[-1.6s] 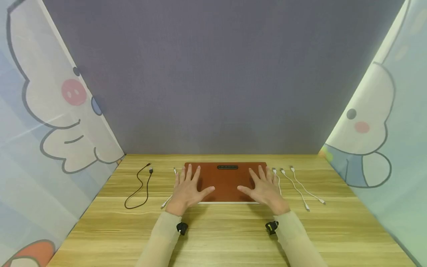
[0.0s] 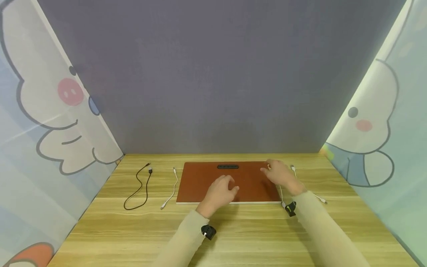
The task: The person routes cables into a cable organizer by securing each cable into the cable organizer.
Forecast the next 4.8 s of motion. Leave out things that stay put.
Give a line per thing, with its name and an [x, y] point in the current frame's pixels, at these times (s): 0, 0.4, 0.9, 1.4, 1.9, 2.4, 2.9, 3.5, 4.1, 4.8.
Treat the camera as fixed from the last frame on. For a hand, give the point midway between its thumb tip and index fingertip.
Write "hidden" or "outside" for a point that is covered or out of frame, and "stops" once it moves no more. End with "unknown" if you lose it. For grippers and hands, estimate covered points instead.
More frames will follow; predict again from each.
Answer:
white USB cable: [281, 189] [281, 189] [281, 189] [281, 186] [281, 187] [278, 187] [277, 187] [272, 185] [264, 182] [253, 177]
left hand: [237, 189] [251, 195] [266, 202] [273, 205] [275, 205] [278, 209] [273, 211] [271, 214] [264, 209] [253, 202]
right hand: [265, 168] [271, 165] [278, 166] [279, 173] [280, 176] [279, 174] [279, 175] [272, 171] [266, 165] [253, 157]

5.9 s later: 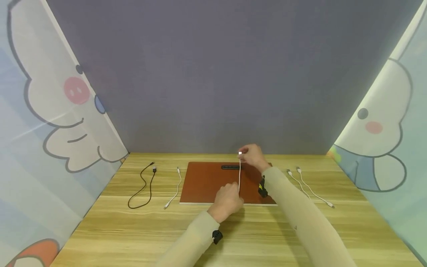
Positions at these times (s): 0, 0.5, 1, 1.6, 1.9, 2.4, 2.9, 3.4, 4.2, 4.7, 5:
right hand: [238, 156] [232, 156] [230, 159] [229, 161] [229, 161] [229, 163] [229, 163] [229, 162] [230, 162] [234, 160] [239, 159]

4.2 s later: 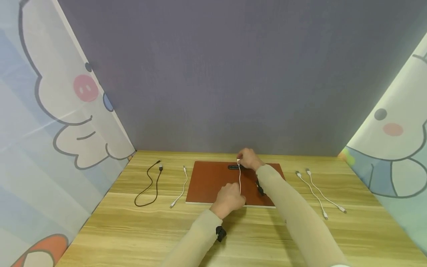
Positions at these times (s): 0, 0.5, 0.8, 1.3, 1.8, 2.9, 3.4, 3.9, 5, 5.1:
white USB cable: [313, 193] [313, 193] [313, 193] [313, 193] [313, 193] [313, 193] [311, 191] [309, 189] [303, 191] [301, 190]
right hand: [237, 162] [241, 160] [246, 159] [261, 159] [277, 157] [302, 176] unknown

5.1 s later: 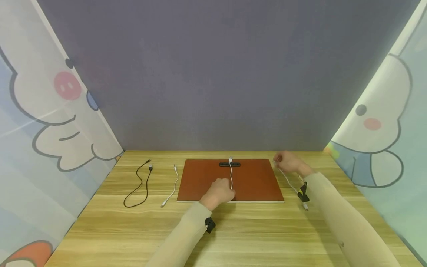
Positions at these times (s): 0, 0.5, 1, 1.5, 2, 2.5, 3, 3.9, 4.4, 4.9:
white USB cable: [290, 185] [282, 185] [272, 185] [261, 181] [253, 178] [247, 175] [244, 171] [240, 173] [237, 175] [235, 175]
left hand: [231, 197] [230, 196] [234, 196] [247, 194] [257, 196] [252, 194] [246, 191] [242, 196] [241, 197] [239, 197]
right hand: [277, 166] [269, 164] [260, 163] [254, 158] [249, 156] [245, 150] [244, 145] [237, 150] [235, 156] [233, 159]

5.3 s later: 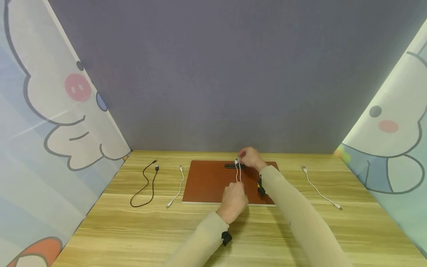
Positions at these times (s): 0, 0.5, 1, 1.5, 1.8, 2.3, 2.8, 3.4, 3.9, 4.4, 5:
right hand: [240, 161] [239, 161] [239, 160] [239, 162] [239, 164] [242, 158] [248, 154] [261, 155] [285, 151] [302, 156] [310, 176]

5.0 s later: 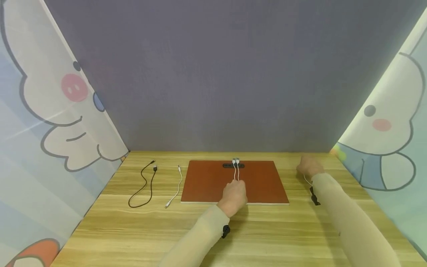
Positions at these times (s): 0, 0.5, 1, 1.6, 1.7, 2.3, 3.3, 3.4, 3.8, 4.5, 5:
white USB cable: [309, 182] [308, 181] [308, 182] [301, 183] [299, 183] [284, 181] [260, 178] [259, 178] [255, 176] [253, 172] [249, 172]
left hand: [244, 201] [244, 201] [244, 202] [243, 202] [243, 202] [242, 201] [263, 195] [264, 195] [257, 195] [252, 194] [250, 195]
right hand: [307, 174] [301, 172] [297, 172] [286, 163] [284, 163] [273, 161] [255, 159] [253, 158] [252, 154] [251, 148] [249, 149]

